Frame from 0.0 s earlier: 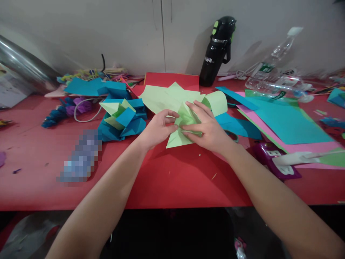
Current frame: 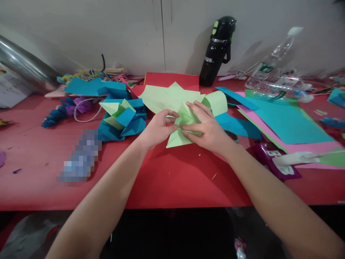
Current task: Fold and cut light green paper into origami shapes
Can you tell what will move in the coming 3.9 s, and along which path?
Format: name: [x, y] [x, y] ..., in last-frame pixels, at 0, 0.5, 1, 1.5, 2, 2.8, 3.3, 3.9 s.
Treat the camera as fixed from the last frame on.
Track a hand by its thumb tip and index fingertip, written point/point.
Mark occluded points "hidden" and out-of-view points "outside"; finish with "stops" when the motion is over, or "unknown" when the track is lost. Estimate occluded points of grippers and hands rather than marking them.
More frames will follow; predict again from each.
folded light green origami paper: [184, 124] [183, 120] [183, 126] [185, 125] [185, 122] [182, 111] [184, 119] [187, 120]
left hand: [179, 127]/[179, 118] [175, 126]/[180, 120] [177, 130]/[182, 125] [176, 128]/[181, 123] [173, 125]/[180, 119] [169, 116]/[173, 109] [171, 121]/[176, 114] [176, 124]/[182, 118]
right hand: [185, 133]/[180, 129] [195, 130]/[183, 125] [191, 133]/[186, 134] [190, 126]/[200, 96] [194, 128]/[191, 114] [196, 119]/[200, 106] [201, 112]/[200, 108] [199, 113]/[202, 106]

